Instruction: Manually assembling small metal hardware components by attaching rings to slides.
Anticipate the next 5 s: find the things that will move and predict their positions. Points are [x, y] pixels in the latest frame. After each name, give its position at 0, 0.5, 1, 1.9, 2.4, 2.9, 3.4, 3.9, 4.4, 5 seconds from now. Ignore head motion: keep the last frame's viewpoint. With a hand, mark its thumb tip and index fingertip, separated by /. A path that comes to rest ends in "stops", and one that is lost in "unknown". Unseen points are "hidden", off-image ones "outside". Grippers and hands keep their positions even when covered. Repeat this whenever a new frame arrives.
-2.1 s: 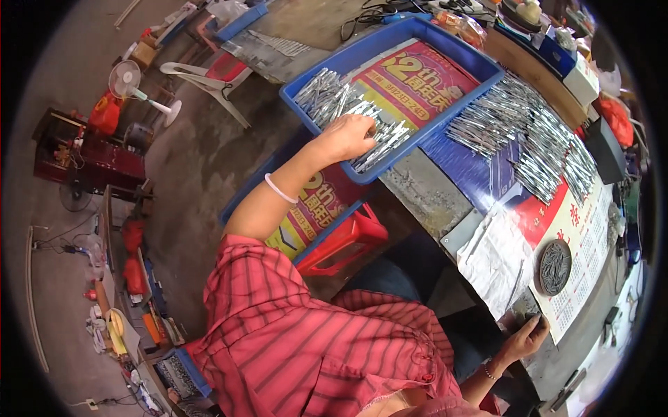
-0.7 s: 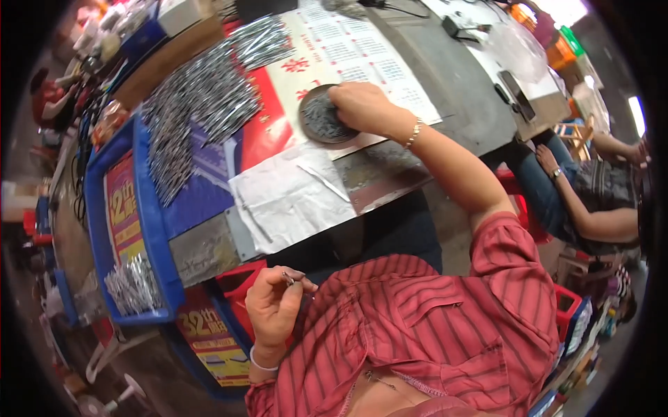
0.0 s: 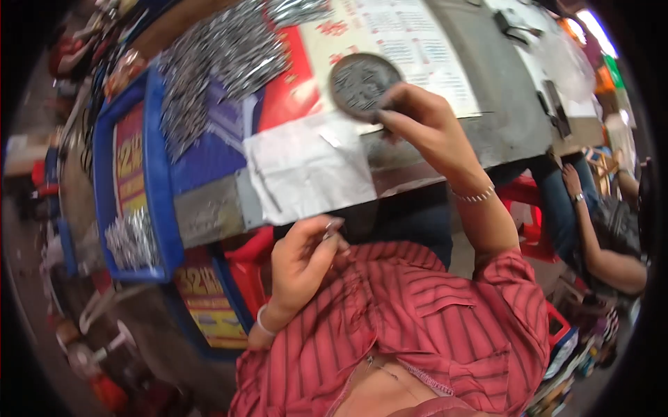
slender silver metal rod: [331, 231] [352, 226] [350, 230] [356, 235] [354, 225] [357, 223] [358, 214] [364, 204] [371, 189] [314, 13]
left hand: [331, 239]/[336, 223] [351, 236]/[351, 223] [349, 237]/[351, 226] [349, 232]/[363, 229] [359, 239]/[353, 220] [353, 237]/[349, 218] [354, 230]/[348, 213] [358, 222]/[354, 204] [364, 207]/[362, 187] [310, 18]/[309, 11]
right hand: [383, 115]/[382, 114] [370, 204]/[372, 199] [367, 206]/[367, 202] [372, 207]/[371, 206] [368, 202]/[370, 203] [368, 206]/[371, 207] [367, 197]/[369, 202] [373, 188]/[374, 193] [380, 175]/[380, 179] [415, 153]/[419, 149]

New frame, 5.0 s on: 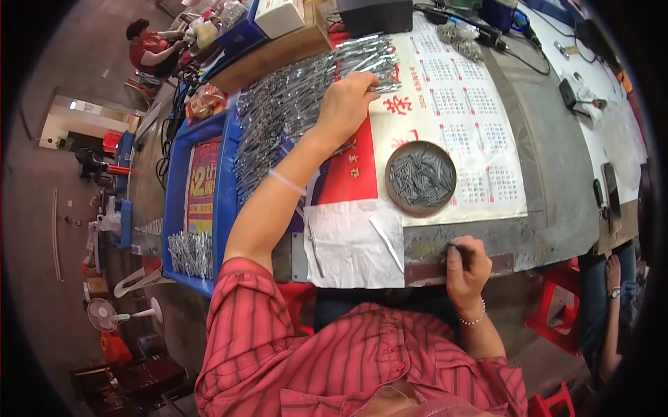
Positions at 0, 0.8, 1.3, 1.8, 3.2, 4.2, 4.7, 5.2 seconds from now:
slender silver metal rod: hidden hidden hidden [219, 285] [364, 305] [364, 306] [366, 310] [372, 304]
left hand: [376, 95]/[375, 86] [202, 236]/[200, 231] [221, 256]/[218, 246] [224, 285]/[219, 280] [359, 312]/[359, 303] [358, 311]/[357, 303] [358, 314]/[356, 305] [356, 313]/[357, 299]
right hand: [451, 249]/[456, 246] [471, 229]/[469, 225] [474, 224]/[476, 217] [444, 173]/[444, 159] [386, 307]/[382, 293] [385, 307]/[382, 292] [386, 311]/[386, 299] [388, 301]/[393, 299]

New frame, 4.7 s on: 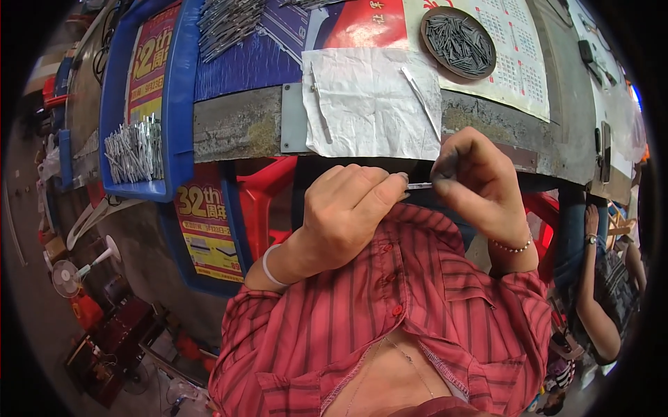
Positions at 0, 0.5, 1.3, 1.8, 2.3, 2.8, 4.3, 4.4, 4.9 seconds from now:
slender silver metal rod: [412, 187] [415, 180] [420, 173] [438, 155] [460, 135] outside hidden hidden hidden
left hand: [394, 195]/[399, 178] [389, 193]/[399, 171] [398, 187]/[407, 163] [415, 172]/[428, 147] [439, 150]/[454, 125] outside [178, 136]/[173, 127] [174, 145]/[169, 137] [155, 150]/[154, 145]
right hand: [441, 187]/[443, 170] [437, 175]/[440, 174] [442, 166]/[440, 169] [455, 149]/[452, 154] [473, 132]/[468, 136] [502, 129]/[506, 125] [515, 120]/[517, 112] [502, 118]/[507, 112] [492, 119]/[496, 115]

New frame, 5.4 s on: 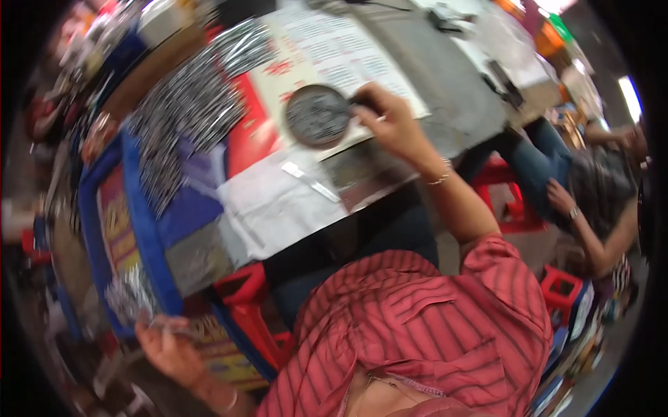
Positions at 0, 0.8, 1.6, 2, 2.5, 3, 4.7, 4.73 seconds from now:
slender silver metal rod: [167, 328] [286, 276] [297, 272] [318, 259] [317, 264] [318, 263] [329, 243] [330, 241]
small dark gray pin: hidden hidden [326, 159] [328, 242] [324, 253] hidden hidden hidden
left hand: [168, 326]/[143, 307] [287, 277]/[294, 260] [296, 274]/[296, 266] [314, 266]/[313, 257] [315, 271]/[311, 261] [316, 270]/[312, 261] [321, 257]/[316, 244] [322, 256]/[317, 243]
right hand: [357, 112]/[356, 104] [323, 109]/[323, 106] [330, 149]/[317, 136] [338, 234]/[323, 238] [334, 247]/[324, 237] unknown

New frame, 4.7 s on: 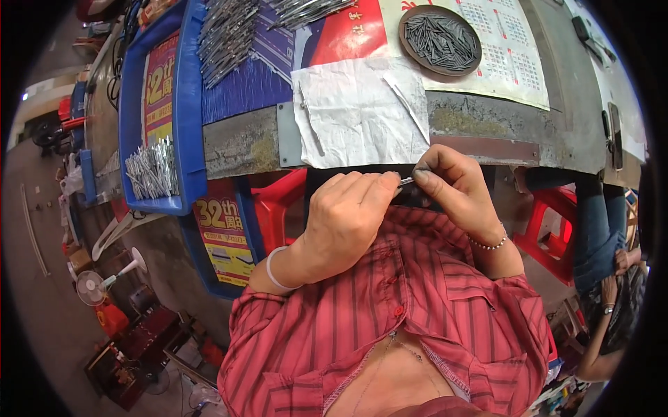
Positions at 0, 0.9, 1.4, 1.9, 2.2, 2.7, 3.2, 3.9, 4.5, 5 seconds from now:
slender silver metal rod: [404, 182] [404, 100] outside hidden hidden hidden hidden hidden hidden hidden
slender silver metal rod: hidden hidden hidden hidden hidden hidden hidden [172, 191] [376, 165] [380, 178]
left hand: [387, 194]/[391, 178] [392, 111]/[397, 95] outside outside [174, 126]/[169, 116] [178, 160]/[175, 156] [186, 159]/[180, 145] [169, 184]/[159, 165] [367, 182]/[383, 155] [373, 190]/[384, 170]
right hand: [419, 176]/[420, 179] [466, 130]/[462, 123] [463, 137]/[470, 132] [466, 134]/[469, 132] [478, 123]/[479, 121] [479, 114]/[478, 114] [481, 103]/[481, 106] [456, 39]/[458, 33] [462, 36]/[453, 18] [458, 28]/[451, 23]

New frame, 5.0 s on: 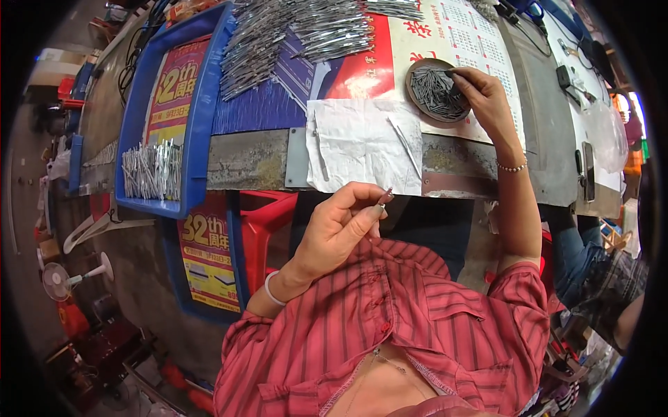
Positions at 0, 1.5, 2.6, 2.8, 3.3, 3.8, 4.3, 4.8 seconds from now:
slender silver metal rod: [381, 202] [379, 224] [386, 234] [387, 236] [389, 227] [392, 224] [391, 217] [396, 204]
small dark gray pin: hidden [404, 224] [399, 236] [397, 237] hidden hidden hidden hidden
left hand: [374, 212]/[385, 196] [375, 231]/[377, 220] [370, 241]/[376, 228] [371, 244]/[375, 231] [375, 237]/[378, 222] [379, 232]/[381, 219] [377, 227]/[380, 214] [384, 214]/[387, 201]
right hand: [454, 80]/[449, 75] [414, 223]/[416, 202] [409, 239]/[409, 223] [410, 241]/[408, 226] [410, 224]/[414, 220] [406, 218]/[413, 218] [403, 209]/[412, 213] [407, 196]/[415, 203]

